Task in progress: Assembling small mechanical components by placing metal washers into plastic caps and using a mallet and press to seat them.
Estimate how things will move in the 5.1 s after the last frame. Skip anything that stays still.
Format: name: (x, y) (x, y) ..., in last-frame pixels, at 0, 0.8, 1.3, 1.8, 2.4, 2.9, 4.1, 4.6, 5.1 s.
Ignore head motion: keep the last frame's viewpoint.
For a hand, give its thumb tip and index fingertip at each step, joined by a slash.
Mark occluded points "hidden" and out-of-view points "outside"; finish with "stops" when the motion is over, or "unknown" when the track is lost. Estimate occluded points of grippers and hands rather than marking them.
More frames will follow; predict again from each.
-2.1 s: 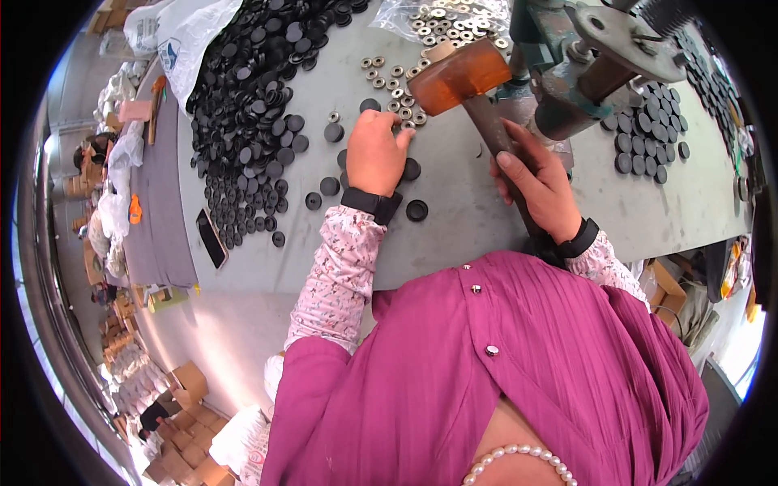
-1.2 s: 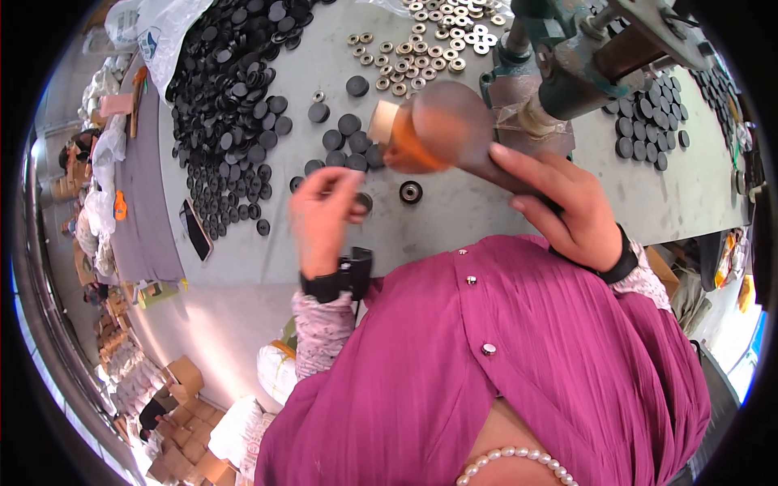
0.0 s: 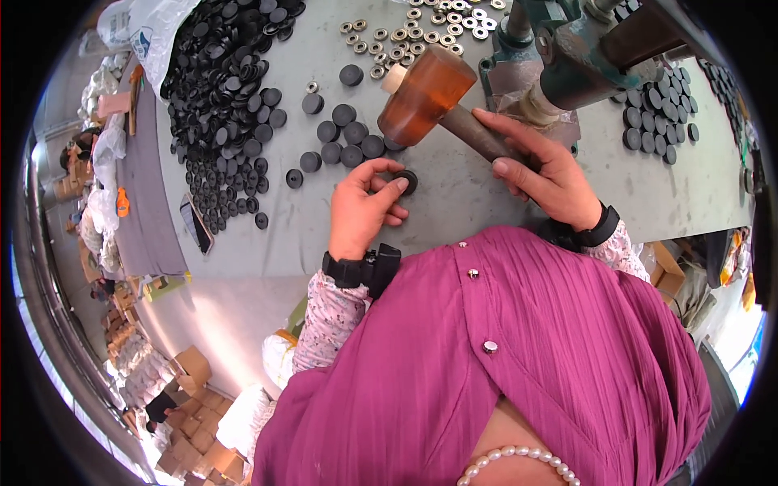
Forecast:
amber-headed mallet: (450, 113) (467, 109) (476, 113) (475, 114) (473, 113) (469, 115) (465, 110) (473, 113) (472, 113)
black plastic lid: (404, 182) (352, 191) stops
black plastic cap: hidden (265, 118) (302, 85) (334, 73) stops
metal washer: (311, 86) (311, 86) (311, 86) (311, 86) (335, 77) (325, 76) hidden (336, 70) (336, 70)
metal washer: hidden hidden hidden hidden hidden hidden (363, 54) (300, 133) (306, 142)
left hand: (404, 182)/(399, 169) (283, 119)/(260, 106) (304, 107)/(295, 94) (284, 117)/(287, 105) (341, 87)/(335, 75) (322, 75)/(321, 74) (362, 53)/(360, 43) (297, 129)/(298, 125) (306, 143)/(301, 137)
right hand: (499, 167)/(479, 116) (510, 158)/(492, 109) stops

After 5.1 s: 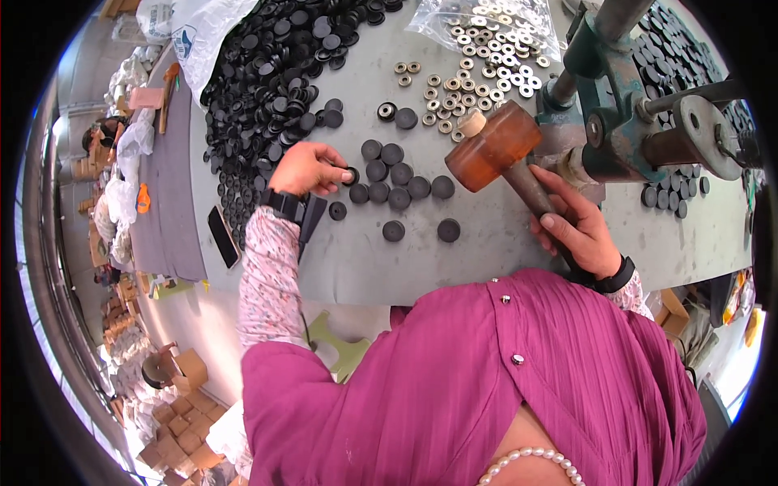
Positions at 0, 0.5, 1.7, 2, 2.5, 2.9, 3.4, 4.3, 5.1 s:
amber-headed mallet: (513, 170) (513, 167) (393, 233) (377, 168) (389, 93) (390, 101) (360, 225) (379, 205) (449, 127)
black plastic cap: (350, 176) (351, 176) (352, 261) stops
metal washer: (348, 176) (349, 178) (349, 243) (349, 263) (349, 263) (349, 263) (349, 263) (349, 263) hidden
black plastic lid: (337, 210) (337, 210) (321, 236) (318, 256) (334, 250) (334, 255) (309, 263) (336, 267) (355, 254)
left hand: (347, 176)/(342, 169) (352, 178)/(349, 166) (334, 232)/(320, 226) (332, 253)/(320, 243) (333, 244)/(339, 246) (343, 247)/(335, 247) (311, 258)/(310, 252) (334, 263)/(332, 251) (355, 252)/(352, 244)
right hand: (545, 218)/(533, 169) (543, 217)/(534, 168) (465, 259)/(415, 234) (435, 199)/(387, 166) (431, 134)/(412, 90) (435, 125)/(404, 91) (431, 239)/(382, 219) (435, 233)/(401, 197) (489, 169)/(469, 128)

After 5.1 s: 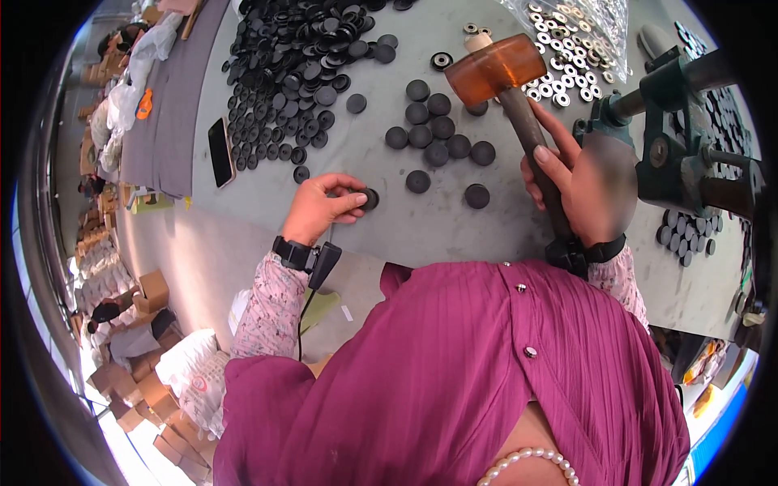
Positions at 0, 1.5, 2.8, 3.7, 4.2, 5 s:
amber-headed mallet: (511, 97) (515, 91) (548, 78) (544, 79) (511, 94) (374, 152)
black plastic lid: (366, 198) (401, 193) stops
black plastic cap: (356, 103) (356, 103) (356, 103) (371, 122) (379, 131) (366, 146)
black plastic lid: hidden (319, 121) (438, 62) stops
metal washer: hidden hidden hidden (481, 88) (372, 129) (366, 144)
left hand: (363, 198)/(361, 188) (325, 121)/(316, 112) (434, 64)/(417, 55) (479, 94)/(475, 78) (365, 122)/(364, 118) (296, 153)/(296, 151)
right hand: (540, 151)/(527, 106) (542, 146)/(531, 101) (562, 128)/(552, 91) (558, 130)/(547, 91) (534, 149)/(527, 100) (432, 176)/(388, 138)

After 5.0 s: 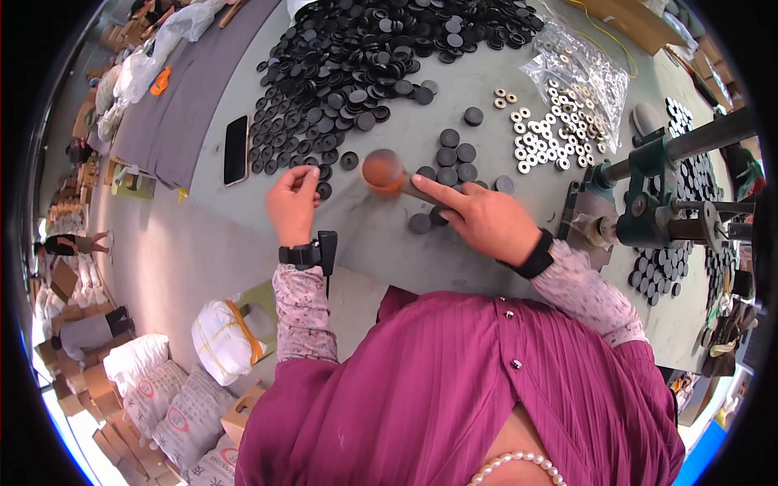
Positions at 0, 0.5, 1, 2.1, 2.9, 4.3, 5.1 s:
amber-headed mallet: (405, 182) (477, 164) (478, 170) (504, 176) (530, 160) (522, 141) (557, 131)
black plastic lid: (349, 160) (333, 153) (376, 182) (403, 173) stops
black plastic cap: hidden hidden hidden (379, 125) (404, 147) stops
black plastic cap: hidden hidden hidden hidden hidden (367, 122) (416, 122)
left hand: (317, 171)/(316, 169) (339, 157)/(336, 146) (373, 178)/(373, 172) (381, 134)/(377, 121) (413, 101)/(412, 99) (368, 129)/(361, 114) (485, 92)/(484, 78)
right hand: (449, 211)/(421, 172) (501, 207)/(494, 166) (502, 210)/(492, 170) (523, 219)/(515, 178) (542, 205)/(538, 166) (537, 182)/(533, 148) (563, 166)/(557, 140)

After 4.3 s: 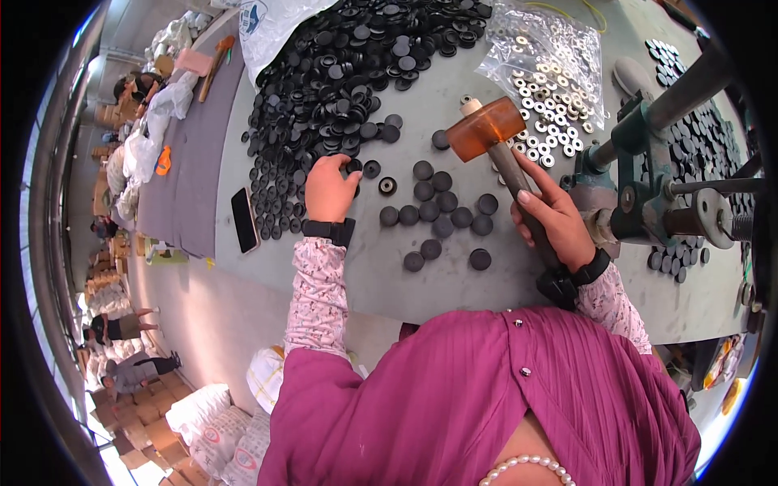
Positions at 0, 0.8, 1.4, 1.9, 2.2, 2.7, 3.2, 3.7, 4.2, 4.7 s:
amber-headed mallet: (500, 152) (538, 128) (516, 135) (448, 141) (508, 139) (514, 137) stops
black plastic cap: (353, 166) (397, 155) (434, 148) (434, 148) (434, 148) (434, 148) (431, 150) hidden hidden hidden
metal washer: hidden (455, 95) (432, 146) (433, 145) (433, 145) hidden hidden hidden hidden hidden
black plastic lid: (371, 169) (371, 169) (371, 169) (371, 169) (373, 164) (432, 146) (434, 146) (427, 153) stops
black plastic lid: hidden hidden hidden hidden hidden hidden hidden hidden (342, 177) (388, 188)
left hand: (356, 173)/(346, 160) (459, 103)/(455, 88) (432, 145)/(426, 141) (348, 175)/(345, 172) (375, 169)/(373, 154) (427, 142)/(429, 136) (429, 144)/(426, 137) (376, 134)/(375, 129) (349, 179)/(340, 169) (384, 185)/(387, 178)
right hand: (523, 194)/(514, 154) (549, 167)/(541, 136) (529, 179)/(525, 141) (481, 175)/(463, 131) (524, 180)/(518, 142) (531, 175)/(523, 141) (530, 175)/(523, 140) unknown

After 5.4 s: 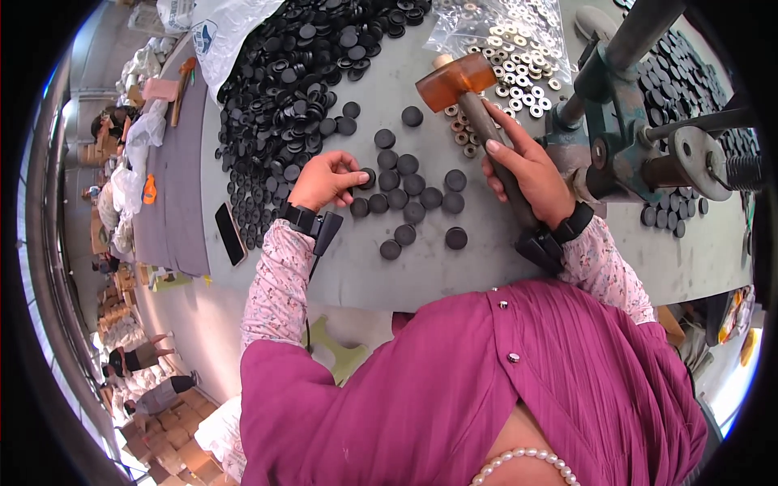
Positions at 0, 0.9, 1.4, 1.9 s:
amber-headed mallet: (470, 104) (578, 281) (662, 230) (666, 231)
black plastic cap: (366, 180) (350, 180) (368, 180) (349, 190)
black plastic lid: (366, 177) (349, 176) (368, 175) (347, 187)
left hand: (365, 177)/(356, 174) (367, 180)/(359, 171) (372, 181)/(353, 174) (356, 187)/(340, 183)
right hand: (490, 144)/(482, 108) (598, 303)/(593, 264) (665, 264)/(678, 242) (557, 278)/(556, 264)

